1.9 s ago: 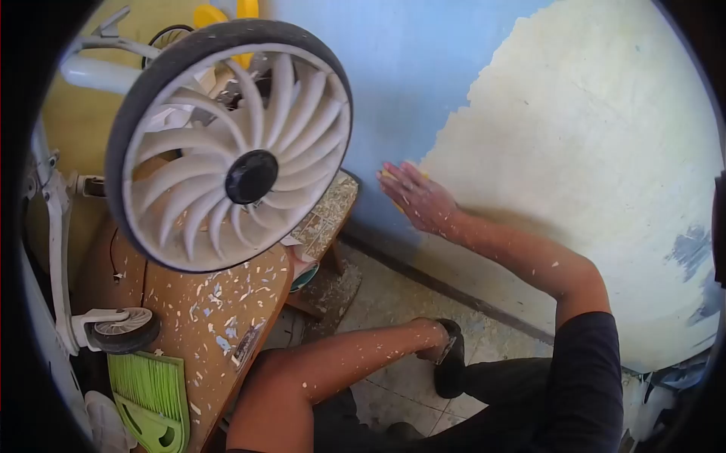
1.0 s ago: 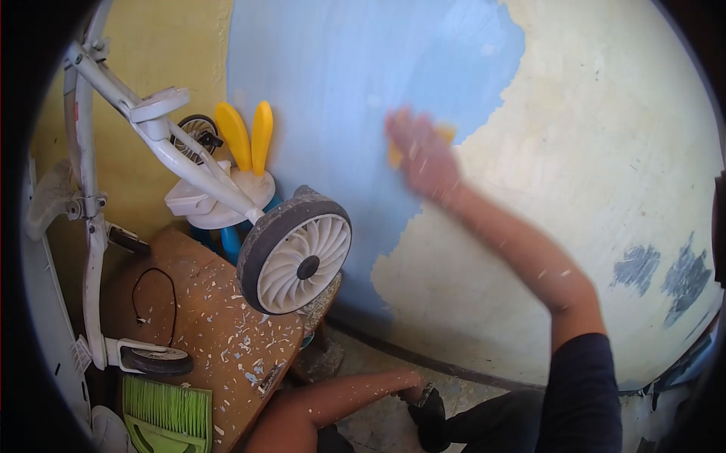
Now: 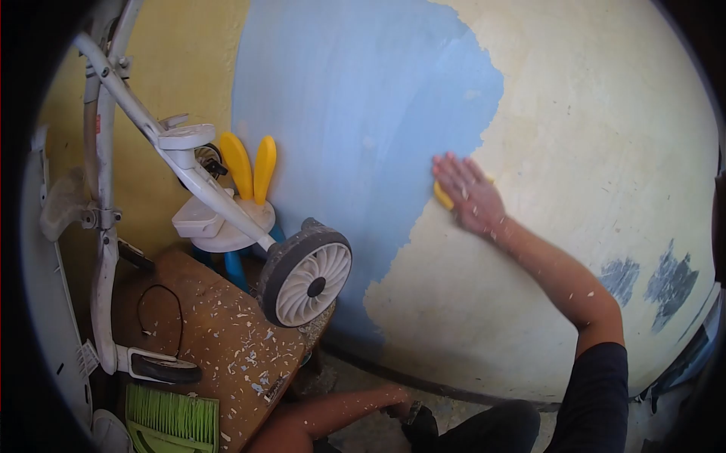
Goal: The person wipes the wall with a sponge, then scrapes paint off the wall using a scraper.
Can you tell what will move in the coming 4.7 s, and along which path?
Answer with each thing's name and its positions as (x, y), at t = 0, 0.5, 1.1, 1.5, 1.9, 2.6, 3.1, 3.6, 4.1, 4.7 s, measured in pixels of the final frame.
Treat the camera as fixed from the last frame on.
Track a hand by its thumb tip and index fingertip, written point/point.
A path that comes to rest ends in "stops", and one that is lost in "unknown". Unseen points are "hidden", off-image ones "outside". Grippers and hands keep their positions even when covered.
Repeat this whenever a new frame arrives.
yellow sponge: (456, 190) (421, 43) (368, 294) (368, 277) (439, 25) (569, 412) outside hidden hidden hidden
metal paint scraper: (413, 412) (413, 406) (409, 411) (412, 405) (403, 405) (383, 398) (386, 378) (427, 332) (416, 270) (403, 347)
left hand: (380, 403)/(379, 403) (381, 398)/(378, 399) (379, 403)/(377, 405) (391, 401)/(392, 400) (392, 408)/(388, 409) (378, 405)/(370, 403) (382, 387)/(375, 384) (426, 332)/(426, 339) (405, 267)/(415, 271) (392, 348)/(395, 345)
right hand: (459, 188)/(435, 162) (406, 52)/(389, 29) (362, 319)/(351, 304) (374, 301)/(360, 290) (450, 41)/(430, 15) (578, 401)/(576, 400) outside (537, 375)/(535, 365) (411, 299)/(404, 294) (414, 356)/(418, 362)

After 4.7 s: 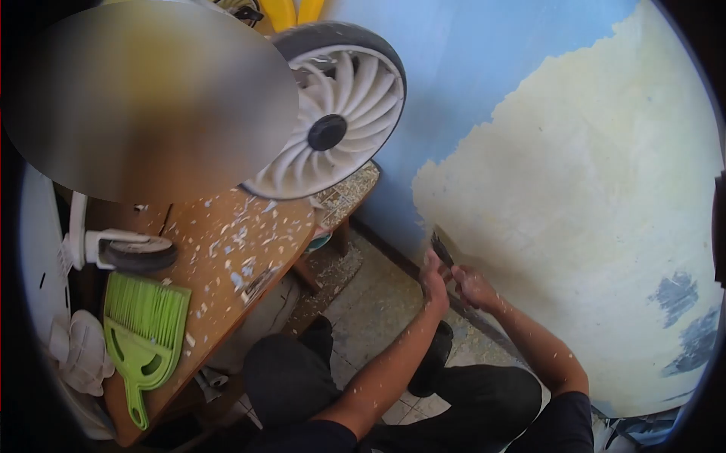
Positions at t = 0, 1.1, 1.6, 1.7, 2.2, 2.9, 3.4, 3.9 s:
metal paint scraper: (444, 254) (422, 257) (426, 255) (418, 252) (429, 252) (422, 246) (424, 244) (430, 244)
left hand: (431, 251)/(435, 248) (429, 262)/(433, 268) (429, 259)/(431, 271) (425, 260)/(428, 272) (433, 259)/(434, 272) (429, 251)/(431, 264) stops
right hand: (453, 269)/(454, 278) (430, 271)/(423, 279) (433, 269)/(423, 275) (428, 270)/(419, 275) (434, 269)/(424, 272) (430, 266)/(419, 270) (433, 265)/(422, 270) (435, 261)/(425, 265)

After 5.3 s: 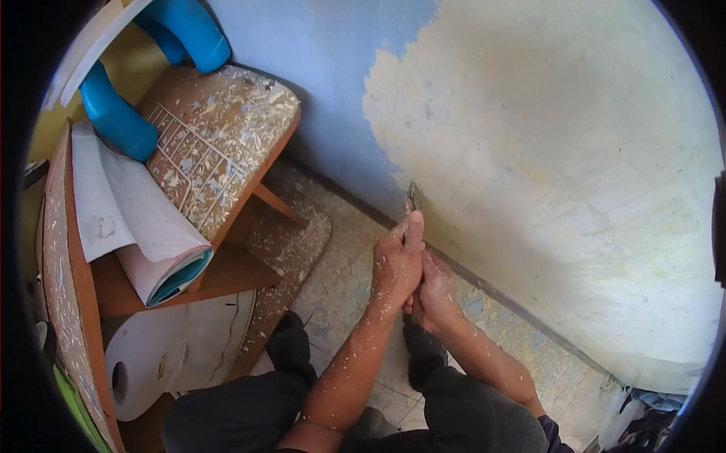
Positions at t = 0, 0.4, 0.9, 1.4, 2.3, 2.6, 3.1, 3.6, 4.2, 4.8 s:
metal paint scraper: (413, 204) (412, 199) (414, 201) (425, 221) (420, 228) (419, 226) (404, 221) (408, 220) (405, 229) (407, 232)
left hand: (417, 214)/(419, 237) (414, 208)/(416, 233) (416, 216)/(421, 220) (437, 240)/(417, 215) (438, 252)/(429, 239) (436, 248)/(432, 234) (426, 242)/(424, 232) (426, 244)/(427, 239) (420, 245)/(421, 238) (421, 250)/(422, 248)
right hand: (423, 245)/(405, 261) (423, 237)/(405, 253) (423, 243)/(407, 254) (433, 265)/(426, 247) (424, 261)/(421, 245) (426, 262)/(420, 246) (419, 256)/(411, 244) (422, 252)/(414, 240) (419, 255)/(414, 241) (416, 263)/(415, 247)

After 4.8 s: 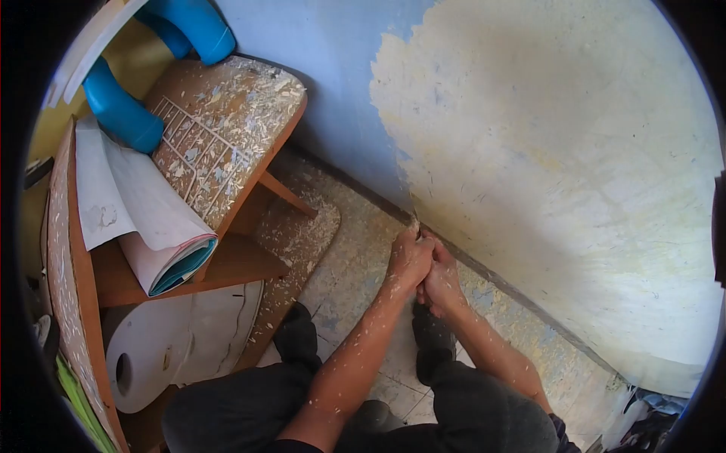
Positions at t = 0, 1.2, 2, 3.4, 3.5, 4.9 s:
left hand: (431, 240)/(432, 238) (432, 239)/(436, 247) (427, 240)/(434, 253) (423, 240)/(430, 250) (427, 240)/(434, 250) (425, 231)/(431, 245)

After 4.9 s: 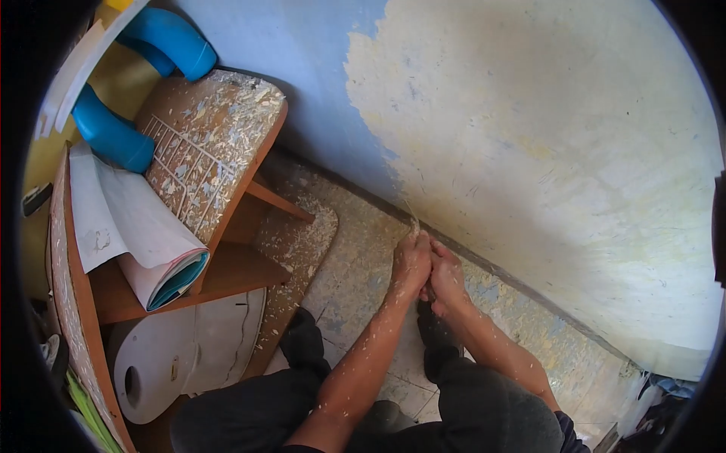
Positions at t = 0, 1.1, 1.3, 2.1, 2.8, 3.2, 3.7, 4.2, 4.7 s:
metal paint scraper: (414, 222) (400, 220) (408, 225) (412, 222) (413, 226) (415, 220) (404, 211) (396, 208) (407, 218)
left hand: (421, 229)/(429, 243) (409, 227)/(418, 240) (415, 229)/(422, 242) (418, 233)/(425, 242) (430, 232)/(430, 238) (442, 234)/(416, 221) (424, 225)/(422, 222) (417, 220)/(423, 220) (420, 232)/(426, 238)
right hand: (424, 243)/(417, 234) (414, 240)/(406, 234) (420, 239)/(412, 234) (425, 246)/(418, 237) (427, 252)/(418, 246) (414, 267)/(417, 254) (407, 256)/(413, 239) (409, 245)/(404, 240) (409, 252)/(404, 247)

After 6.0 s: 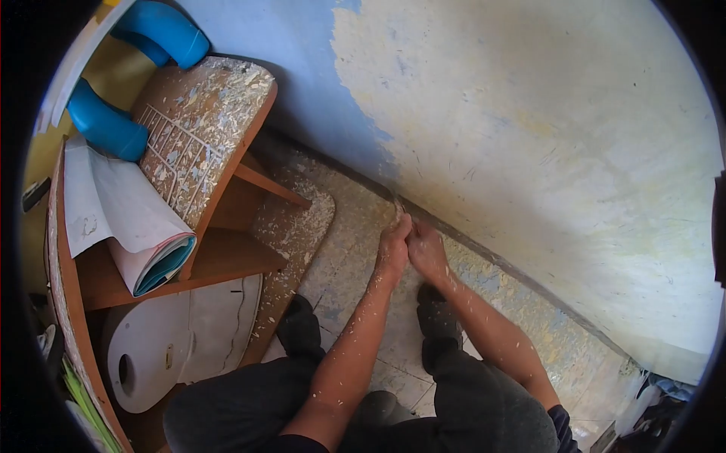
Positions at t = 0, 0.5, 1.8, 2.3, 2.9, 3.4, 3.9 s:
metal paint scraper: (398, 205) (411, 206) (400, 187) (409, 188) (417, 181) (421, 180) (415, 163)
left hand: (405, 212)/(415, 216) (402, 216)/(410, 209) (420, 202)/(412, 187) (424, 205)/(407, 188) (438, 213)/(403, 177) (441, 211)/(408, 170) (447, 200)/(403, 158)
right hand: (407, 225)/(407, 223) (414, 238)/(423, 219) (403, 237)/(413, 215) (398, 230)/(406, 205) (416, 232)/(422, 206) (401, 234)/(409, 204) (417, 215)/(413, 192)

